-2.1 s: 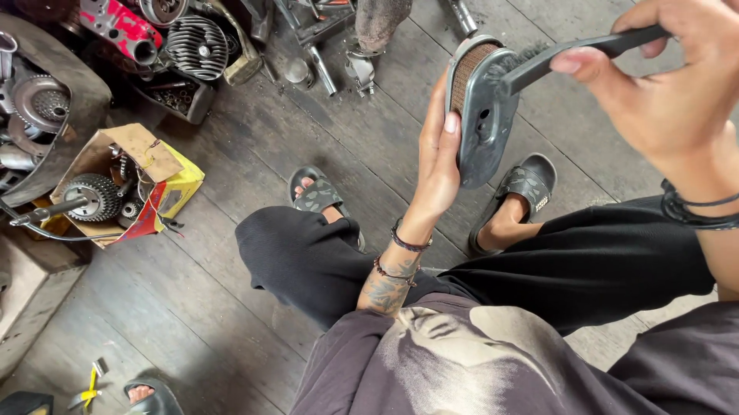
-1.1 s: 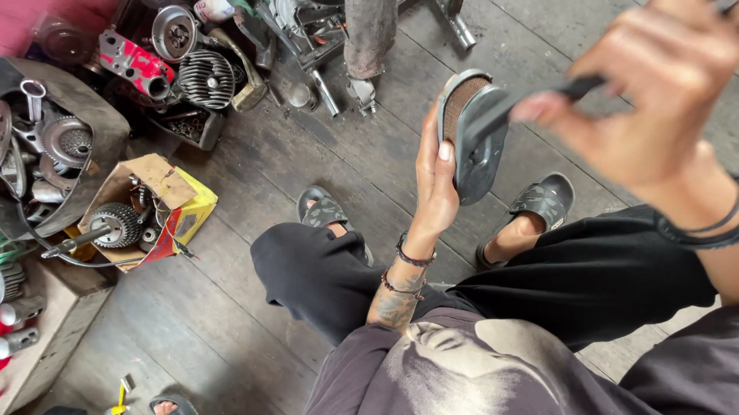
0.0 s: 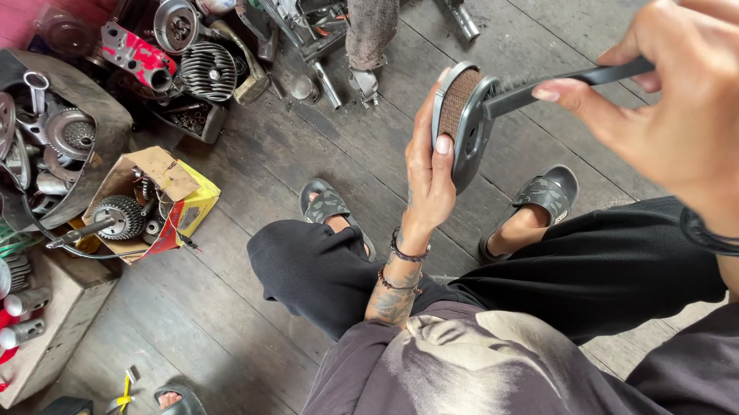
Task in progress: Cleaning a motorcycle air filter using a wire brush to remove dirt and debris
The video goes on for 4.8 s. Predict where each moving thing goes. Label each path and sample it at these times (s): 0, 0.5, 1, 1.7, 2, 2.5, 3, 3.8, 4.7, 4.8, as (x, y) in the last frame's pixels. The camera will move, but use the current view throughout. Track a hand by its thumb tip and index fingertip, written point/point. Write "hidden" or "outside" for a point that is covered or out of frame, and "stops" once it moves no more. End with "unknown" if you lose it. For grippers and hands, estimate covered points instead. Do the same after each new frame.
oval metal air filter: (464, 127) (479, 130) (468, 123) (472, 134) (470, 131) (466, 128) (463, 128) (480, 144) (472, 136) (459, 133)
black-handled wire brush: (600, 75) (616, 79) (606, 87) (596, 101) (621, 81) (611, 95) (580, 94) (624, 88) (587, 105) (573, 125)
left hand: (442, 138)/(441, 82) (450, 138)/(448, 89) (446, 131)/(441, 81) (439, 133)/(441, 88) (436, 130)/(440, 86) (435, 131)/(435, 85) (434, 131)/(429, 88) (446, 137)/(468, 95) (438, 133)/(445, 92) (431, 128)/(441, 85)
right hand: (540, 83)/(625, 67) (552, 92)/(644, 84) (534, 92)/(637, 91) (537, 102)/(612, 94) (602, 67)/(619, 41) (589, 86)/(619, 73) (549, 97)/(590, 87) (598, 79)/(613, 77) (539, 116)/(573, 112) (528, 119)/(567, 124)

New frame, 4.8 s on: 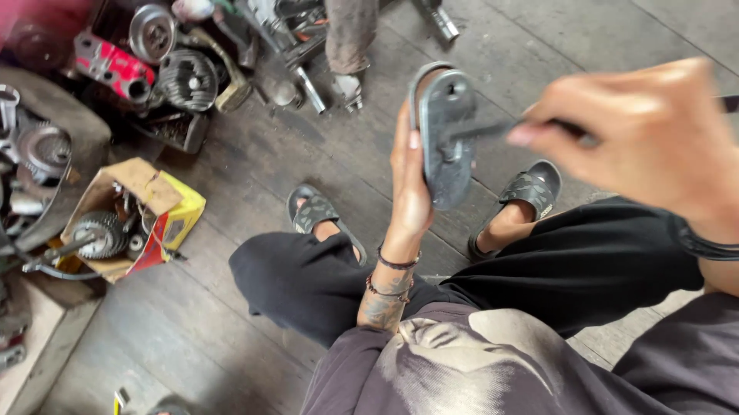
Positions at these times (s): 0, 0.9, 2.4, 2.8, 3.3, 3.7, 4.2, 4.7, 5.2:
oval metal air filter: (443, 135) (414, 112) (412, 123) (422, 133) (409, 135) (408, 134) (390, 143) (393, 147) (417, 152)
black-handled wire brush: (554, 123) (467, 154) (507, 113) (500, 101) (489, 123) (491, 121) (464, 139) (488, 85) (508, 94)
left hand: (416, 131)/(424, 88) (389, 129)/(412, 129) (385, 115)/(427, 99) (413, 121)/(405, 63) (374, 115)/(385, 63) (372, 117)/(384, 71) (352, 132)/(357, 84) (354, 131)/(360, 80) (386, 133)/(405, 80)
right hand: (511, 120)/(548, 122) (450, 145)/(459, 176) (476, 135)/(496, 132) (460, 135)/(495, 106) (455, 159)/(479, 126) (452, 166)/(480, 131) (428, 179)/(456, 144) (437, 130)/(474, 101) (453, 144)/(491, 109)

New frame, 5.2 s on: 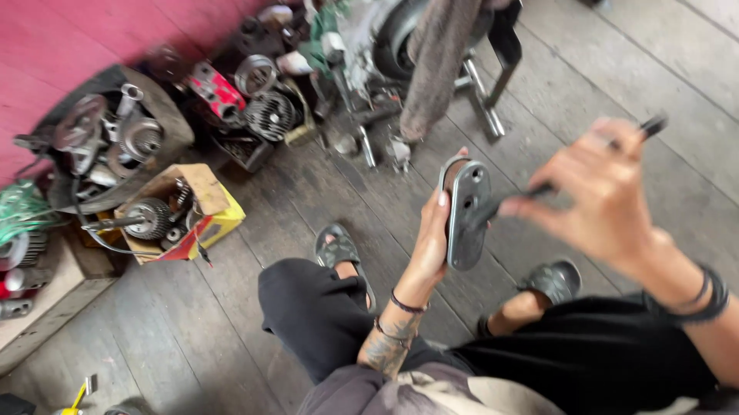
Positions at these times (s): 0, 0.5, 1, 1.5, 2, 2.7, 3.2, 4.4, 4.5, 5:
oval metal air filter: (465, 213) (488, 217) (492, 207) (504, 216) (513, 219) (510, 219) (514, 220) (470, 215) (474, 214) (451, 206)
black-handled wire brush: (552, 186) (589, 195) (594, 198) (608, 210) (615, 217) (661, 159) (612, 199) (574, 178) (584, 170) (530, 211)
left hand: (446, 191)/(467, 156) (473, 210)/(494, 173) (477, 221)/(489, 176) (489, 231)/(499, 183) (495, 236)/(507, 185) (489, 236)/(502, 183) (495, 233)/(509, 184) (450, 214)/(473, 177) (479, 219)/(484, 190) (448, 199)/(454, 172)
right hand: (498, 214)/(535, 194) (532, 215)/(575, 194) (542, 214)/(589, 195) (549, 221)/(605, 203) (555, 231)/(609, 208) (609, 170)/(652, 155) (552, 187)/(606, 203) (521, 182)/(550, 199) (528, 168)/(560, 189) (484, 216)/(514, 229)

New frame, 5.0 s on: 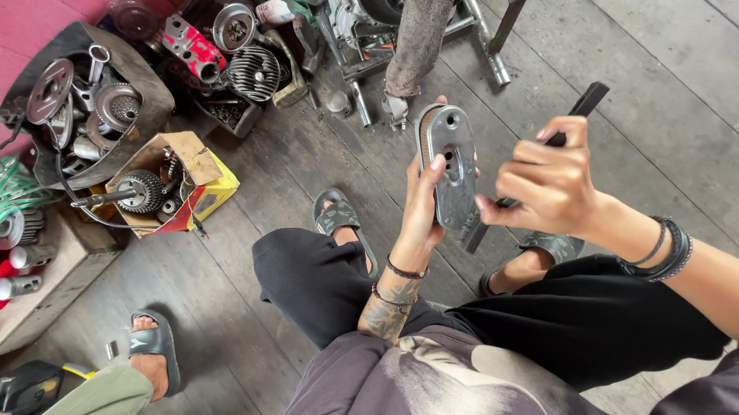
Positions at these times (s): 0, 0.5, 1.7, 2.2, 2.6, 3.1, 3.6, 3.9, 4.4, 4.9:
oval metal air filter: (448, 166) (468, 173) (493, 183) (501, 191) (486, 180) (491, 182) (468, 145) (448, 148) (434, 180) (453, 180)
black-handled wire brush: (533, 169) (565, 144) (593, 135) (599, 119) (605, 105) (610, 147) (560, 82) (539, 129) (515, 165) (491, 188)
left hand: (443, 159)/(451, 127) (453, 154)/(472, 137) (479, 161)/(500, 170) (483, 164)/(528, 183) (468, 155)/(497, 171) (470, 166)/(496, 141) (454, 139)/(472, 138) (446, 147)/(432, 150) (431, 184)/(411, 181) (445, 180)/(442, 167)
right hand: (483, 177)/(516, 189) (506, 149)/(546, 170) (552, 118)/(591, 136) unknown

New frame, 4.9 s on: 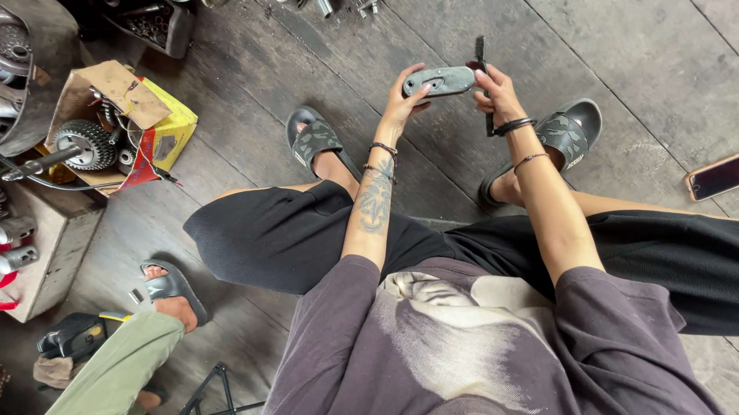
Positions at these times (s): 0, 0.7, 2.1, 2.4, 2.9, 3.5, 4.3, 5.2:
oval metal air filter: (439, 82) (469, 75) (474, 89) (474, 99) (457, 99) (451, 101) (461, 148) (456, 149)
black-handled wire brush: (485, 85) (529, 55) (553, 92) (558, 99) (532, 84) (631, 123) (594, 175) (566, 184)
left hand: (430, 83)/(425, 65) (468, 107)/(466, 53) (409, 81)/(432, 61) (388, 95)/(440, 65) (379, 83)/(452, 66) (382, 73)/(453, 68) (399, 133)/(468, 117) (397, 134)/(470, 116)
right hand: (472, 74)/(474, 74) (509, 59)/(505, 47) (523, 83)/(534, 68) (540, 93)/(535, 72) (543, 89)/(512, 75) (623, 159)/(640, 122) (621, 168)/(599, 175) (572, 166)/(557, 179)

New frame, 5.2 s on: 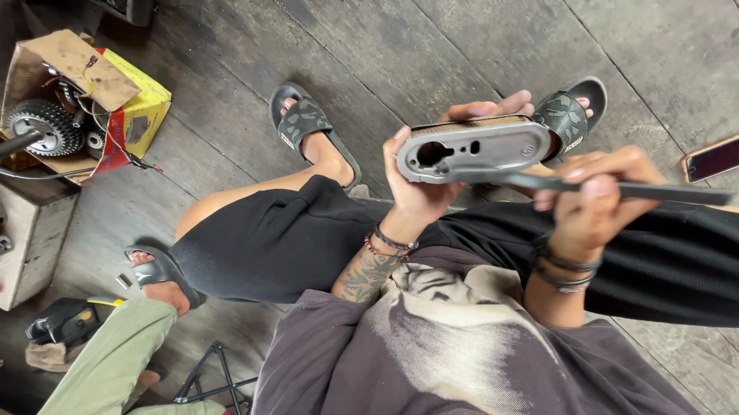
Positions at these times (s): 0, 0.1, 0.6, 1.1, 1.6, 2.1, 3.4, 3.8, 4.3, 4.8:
oval metal air filter: (473, 150) (468, 148) (466, 149) (468, 154) (478, 167) (476, 165) (476, 166) (477, 166) (473, 160) (477, 155)
black-handled wire brush: (589, 187) (613, 182) (587, 177) (634, 172) (590, 192) (615, 176) (552, 198) (557, 201) (583, 218) (589, 210)
left hand: (407, 132)/(490, 113) (405, 130)/(487, 111) (404, 127)/(484, 116) (405, 136)/(494, 122) (414, 146)/(501, 132) (412, 145)/(498, 133) (416, 146)/(504, 141) (416, 145)/(503, 143) (414, 148)/(495, 135) (417, 139)/(498, 136)
right hand: (599, 170)/(578, 179) (618, 169)/(598, 178) (610, 167)/(621, 158) (657, 171)/(669, 170) (604, 186)/(621, 186) (635, 166)/(640, 169) (557, 180)/(576, 184) (560, 181)/(581, 186) (582, 196)/(602, 203) (597, 194)/(609, 202)

